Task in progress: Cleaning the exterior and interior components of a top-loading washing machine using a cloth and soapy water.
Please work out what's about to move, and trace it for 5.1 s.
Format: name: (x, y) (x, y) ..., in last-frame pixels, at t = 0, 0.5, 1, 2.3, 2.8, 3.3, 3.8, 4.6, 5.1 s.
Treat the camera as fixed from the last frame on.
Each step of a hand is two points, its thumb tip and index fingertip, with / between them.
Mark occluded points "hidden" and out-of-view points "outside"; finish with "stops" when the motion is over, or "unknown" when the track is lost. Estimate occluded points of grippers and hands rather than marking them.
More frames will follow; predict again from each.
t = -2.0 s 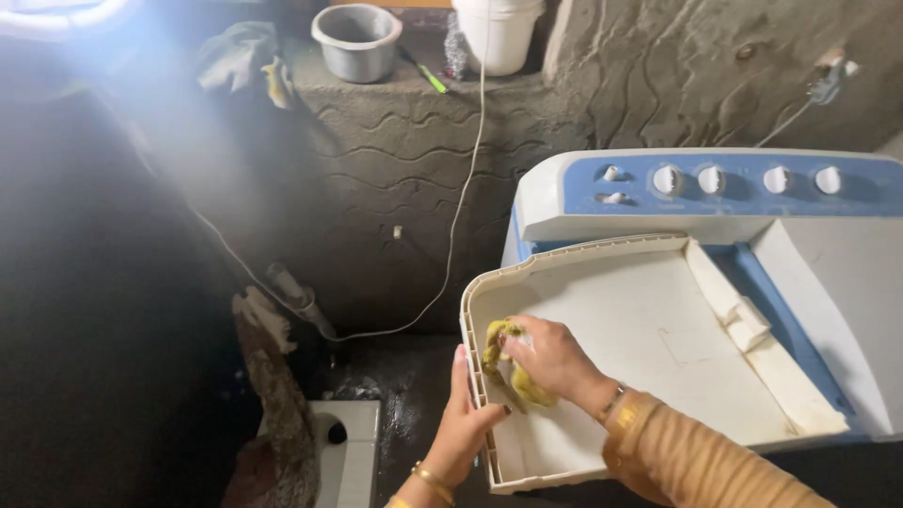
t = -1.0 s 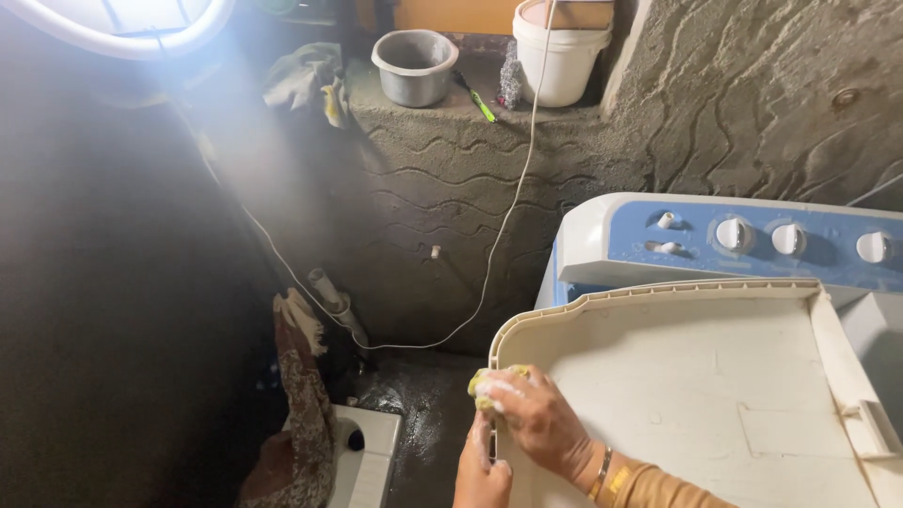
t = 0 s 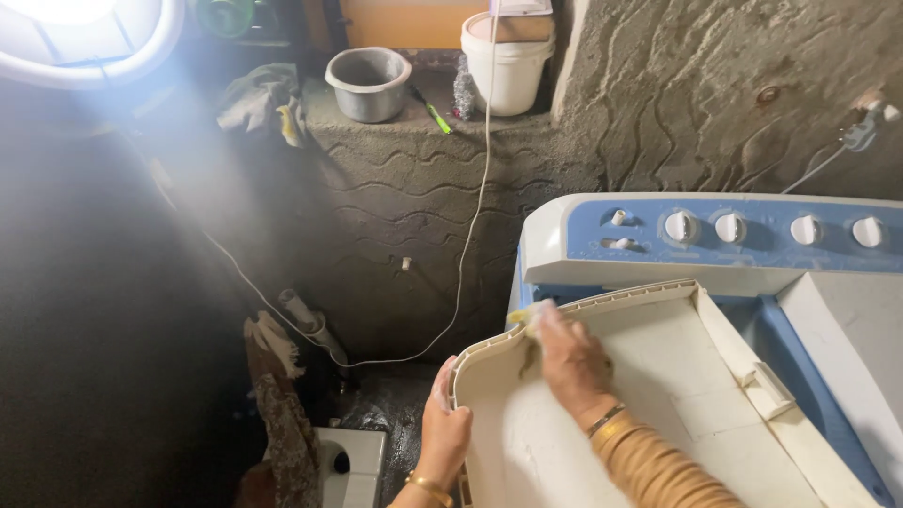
white plastic washer lid: (635, 416) (631, 417) (627, 414) (618, 431) (617, 427) (613, 437) (626, 447) outside outside
yellow cleaning cloth: (533, 325) (624, 303) (656, 300) (668, 367) (548, 466) (674, 464) (562, 450) outside outside
left hand: (463, 411)/(458, 358) (455, 416)/(450, 361) (456, 418)/(447, 362) (458, 413)/(445, 360) (460, 400)/(446, 349) (466, 392)/(454, 344) outside outside (572, 497)/outside
right hand: (548, 337)/(542, 310) (626, 316)/(631, 280) (669, 291)/(668, 265) (694, 407)/(692, 367) outside/(556, 486) (656, 493)/(654, 475) (610, 456)/(589, 429) outside/(632, 505) outside/(680, 502)

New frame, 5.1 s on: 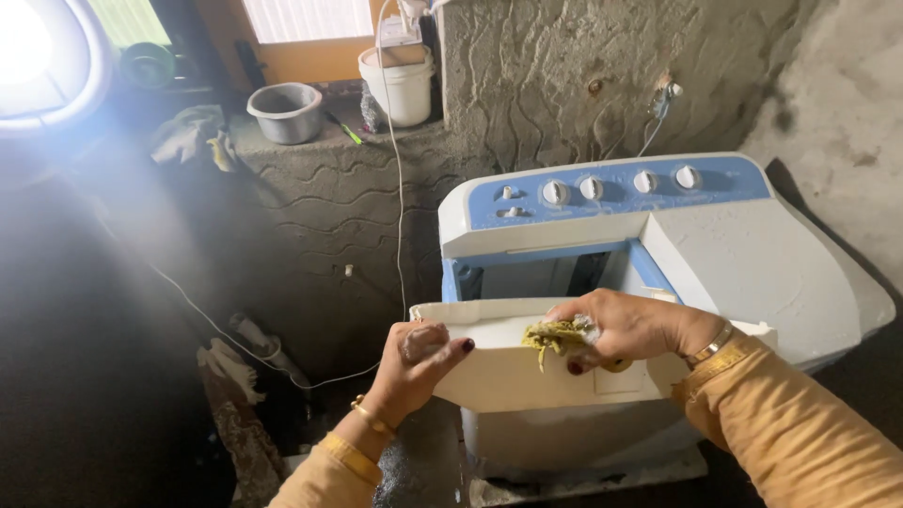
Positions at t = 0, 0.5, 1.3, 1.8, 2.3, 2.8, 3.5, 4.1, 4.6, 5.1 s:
white plastic washer lid: (571, 358) (613, 299) (553, 341) (552, 337) (551, 337) (543, 347) (427, 284) (266, 321) (330, 430) (345, 395)
yellow cleaning cloth: (559, 337) (512, 289) (658, 321) (534, 380) (541, 391) (579, 410) (473, 378) (297, 413) (315, 392) (371, 419)
left hand: (464, 344)/(443, 366) (468, 282)/(472, 312) (494, 358)/(475, 376) (492, 386)/(467, 409) (484, 401)/(462, 424) (453, 421)/(451, 434) (295, 421)/(311, 361) (190, 419)/(170, 368) (301, 406)/(266, 383) (341, 430)/(333, 421)
right hand: (572, 371)/(540, 342) (498, 340)/(506, 296) (674, 340)/(686, 321) (517, 412)/(535, 387) (517, 416)/(531, 396) (603, 424)/(586, 396) (513, 394)/(497, 369) (314, 431)/(290, 401) (291, 374)/(291, 376) (354, 409)/(353, 399)

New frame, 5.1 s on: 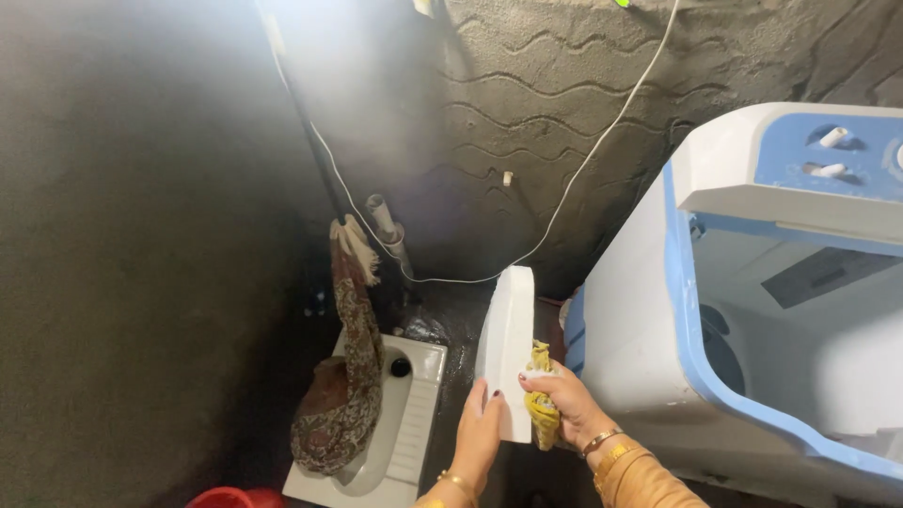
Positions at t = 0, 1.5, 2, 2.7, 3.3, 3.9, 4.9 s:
white plastic washer lid: (508, 353) (528, 320) (540, 317) (541, 330) stops
yellow cleaning cloth: (542, 397) (549, 347) (570, 334) (659, 300) (679, 235) (668, 244) (789, 405)
left hand: (502, 396)/(485, 375) (539, 357)/(526, 350) (546, 349)/(548, 348) (589, 338)/(593, 332) (670, 326)/(654, 307) (645, 344)/(648, 322) (732, 391)/(717, 354)
right hand: (524, 379)/(518, 362) (541, 339)/(541, 332) (559, 341)/(575, 328) (663, 337)/(684, 287) (677, 225)/(686, 196) (657, 261)/(675, 219) (814, 420)/(822, 422)

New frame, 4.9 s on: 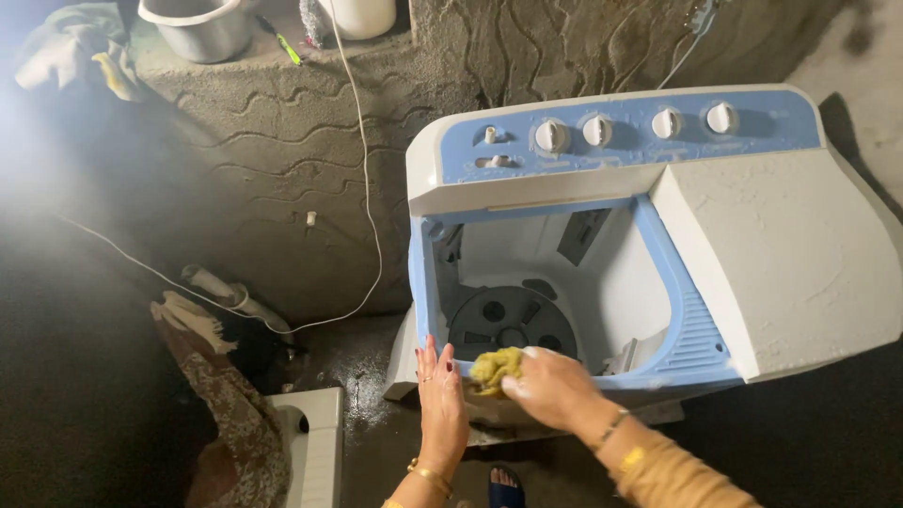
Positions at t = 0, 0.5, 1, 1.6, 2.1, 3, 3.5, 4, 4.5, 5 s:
yellow cleaning cloth: (495, 371) (639, 360) (651, 267) (652, 289) (657, 293) (499, 221) (595, 195) (572, 217) (468, 215) (486, 205)
left hand: (450, 374)/(447, 345) (507, 384)/(497, 359) (562, 355)/(545, 370) (537, 334)/(518, 329) (540, 330)/(524, 322) (532, 349)/(518, 343) (533, 363)/(519, 353) (521, 364)/(508, 356) (525, 368)/(513, 357) (512, 352)/(504, 355)
right hand: (507, 378)/(524, 376) (640, 379)/(657, 339) (642, 279)/(641, 267) (649, 307)/(649, 290) (648, 319)/(651, 308) (509, 223)/(498, 212) (592, 200)/(596, 188) (595, 194)/(601, 183) (478, 211)/(476, 198) (496, 200)/(500, 187)

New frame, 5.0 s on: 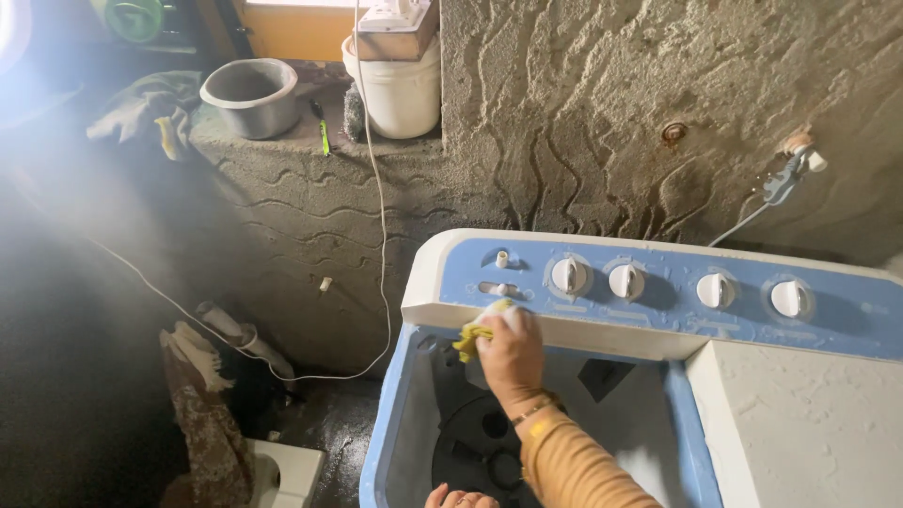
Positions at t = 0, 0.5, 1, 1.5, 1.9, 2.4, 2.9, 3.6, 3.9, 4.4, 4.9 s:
yellow cleaning cloth: (480, 330) (602, 340) (545, 357) (433, 324) (604, 335) (484, 352) (571, 376) (488, 434) (476, 455) (483, 449) (478, 445)
left hand: (487, 491)/(477, 493) (393, 427)/(365, 394) (389, 415)/(367, 399) (392, 413)/(374, 397) (388, 411)/(367, 394) (391, 413)/(372, 398) (405, 419)/(391, 386) (441, 402)/(453, 389) (456, 408)/(477, 395) (463, 409)/(481, 401) (456, 393)/(475, 409)
right hand: (492, 326)/(498, 315) (600, 344)/(608, 335) (580, 348)/(571, 341) (439, 327)/(438, 327) (600, 344)/(593, 336) (506, 333)/(502, 331) (600, 364)/(596, 342) (545, 425)/(537, 393) (508, 426)/(467, 425) (515, 416)/(499, 408) (509, 425)/(503, 416)

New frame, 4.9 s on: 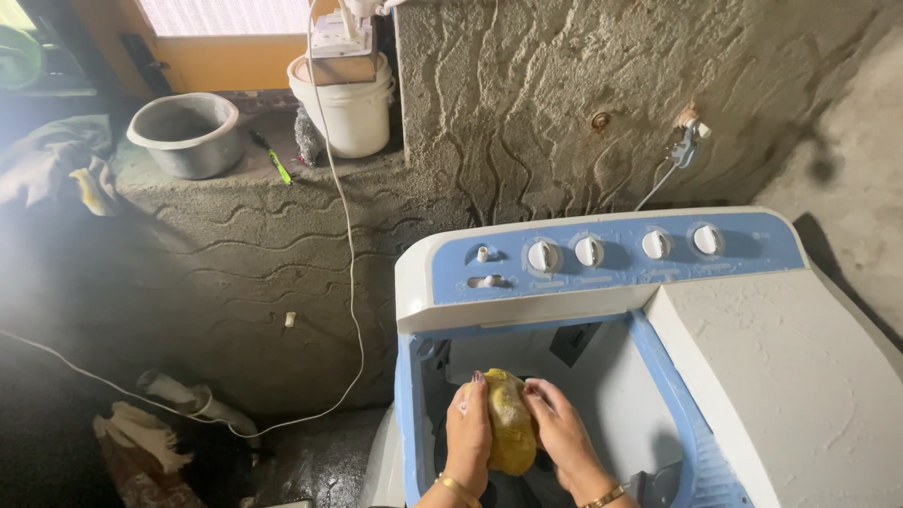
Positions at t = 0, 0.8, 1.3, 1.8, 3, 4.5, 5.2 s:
yellow cleaning cloth: (508, 421) (614, 312) (456, 324) (562, 322) (428, 381) outside (657, 496)
left hand: (480, 379)/(497, 389) (427, 391)/(411, 349) (421, 402)/(411, 348) (416, 390)/(406, 347) (406, 395)/(398, 375) (432, 459)/(404, 433) outside
right hand: (530, 395)/(519, 391) (629, 299)/(628, 289) (464, 319)/(468, 309) (561, 311)/(584, 318) (427, 404)/(425, 402) outside (667, 491)/(672, 489)

